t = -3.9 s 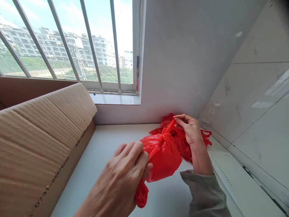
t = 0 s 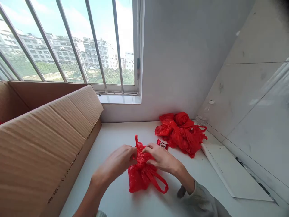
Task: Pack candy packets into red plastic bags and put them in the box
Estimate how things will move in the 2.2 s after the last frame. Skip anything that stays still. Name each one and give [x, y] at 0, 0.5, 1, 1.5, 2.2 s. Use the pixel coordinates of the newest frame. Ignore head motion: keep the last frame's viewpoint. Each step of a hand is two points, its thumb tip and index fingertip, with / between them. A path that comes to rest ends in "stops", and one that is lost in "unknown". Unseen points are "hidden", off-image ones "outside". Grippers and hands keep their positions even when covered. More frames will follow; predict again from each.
red plastic bag: [142, 171] [144, 165] [146, 161] [141, 148] [137, 154]
left hand: [135, 160]/[133, 165] [144, 162]/[142, 157] [142, 156]/[145, 154] [125, 142]/[124, 141] [124, 145]/[123, 144]
right hand: [149, 161]/[143, 156] [150, 152]/[150, 156] [150, 151]/[150, 148] [159, 141]/[158, 145] [154, 151]/[149, 150]

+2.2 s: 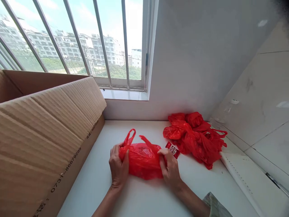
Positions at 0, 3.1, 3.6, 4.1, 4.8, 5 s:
red plastic bag: [143, 160] [150, 168] [143, 170] [153, 176] stops
red candy packet with round white logo: hidden [156, 159] [155, 160] [150, 161] [149, 143] [149, 143]
left hand: [128, 147]/[127, 145] [139, 172]/[147, 182] [123, 191]/[137, 163] [139, 165]/[141, 171] [147, 151]/[141, 145] [148, 152]/[141, 145]
right hand: [163, 157]/[158, 156] [170, 176]/[158, 145] [164, 174]/[155, 147] [158, 158]/[151, 157] [157, 143]/[155, 131] [157, 140]/[159, 141]

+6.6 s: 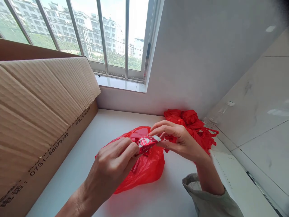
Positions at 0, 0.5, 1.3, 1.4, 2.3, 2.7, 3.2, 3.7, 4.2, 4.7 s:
red plastic bag: [141, 166] [141, 166] [142, 163] [143, 162] [140, 163] [138, 159] [139, 166] stops
red candy packet with round white logo: [147, 142] [146, 139] [149, 160] stops
red candy packet with rectangular white label: [137, 147] [137, 147] [137, 147] [137, 147] [141, 143] [142, 142] [136, 148] [138, 148] [139, 147] [142, 143]
left hand: [137, 150]/[134, 160] [129, 142]/[131, 146] [121, 152]/[128, 153] [120, 152]/[129, 152] [119, 160]/[138, 149] [109, 151]/[127, 147] [138, 151]/[137, 146] [132, 145]/[132, 154] [136, 145]/[135, 151] [130, 145]/[132, 145]
right hand: [157, 142]/[149, 138] [156, 133]/[154, 137] [166, 155]/[162, 163] [159, 156]/[157, 161] [134, 156]/[138, 146] [143, 143]/[138, 144] [144, 146]/[136, 143] [144, 142]/[136, 138] [144, 137]/[136, 139] [145, 136]/[141, 142]

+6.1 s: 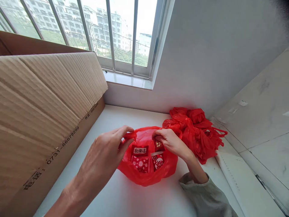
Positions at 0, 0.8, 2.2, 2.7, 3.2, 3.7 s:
red plastic bag: [147, 158] [146, 154] [152, 150] [166, 146] [183, 165] [175, 165]
small red and gold candy packet: [158, 143] [146, 148] hidden hidden hidden hidden
left hand: [133, 138]/[135, 137] [130, 131]/[128, 132] [119, 122]/[117, 119] [146, 137]/[143, 101] [191, 175]/[188, 135] [177, 132]/[166, 151]
right hand: [158, 137]/[153, 143] [152, 146]/[146, 147] [192, 114]/[193, 111] [212, 113]/[216, 107] unknown

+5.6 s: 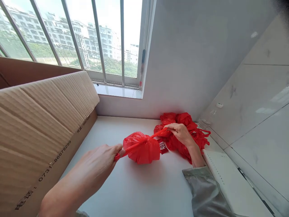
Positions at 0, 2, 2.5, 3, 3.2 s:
right hand: [170, 128]/[163, 128] outside [166, 127]/[161, 122] [163, 125]/[166, 123] [164, 123]/[161, 121]

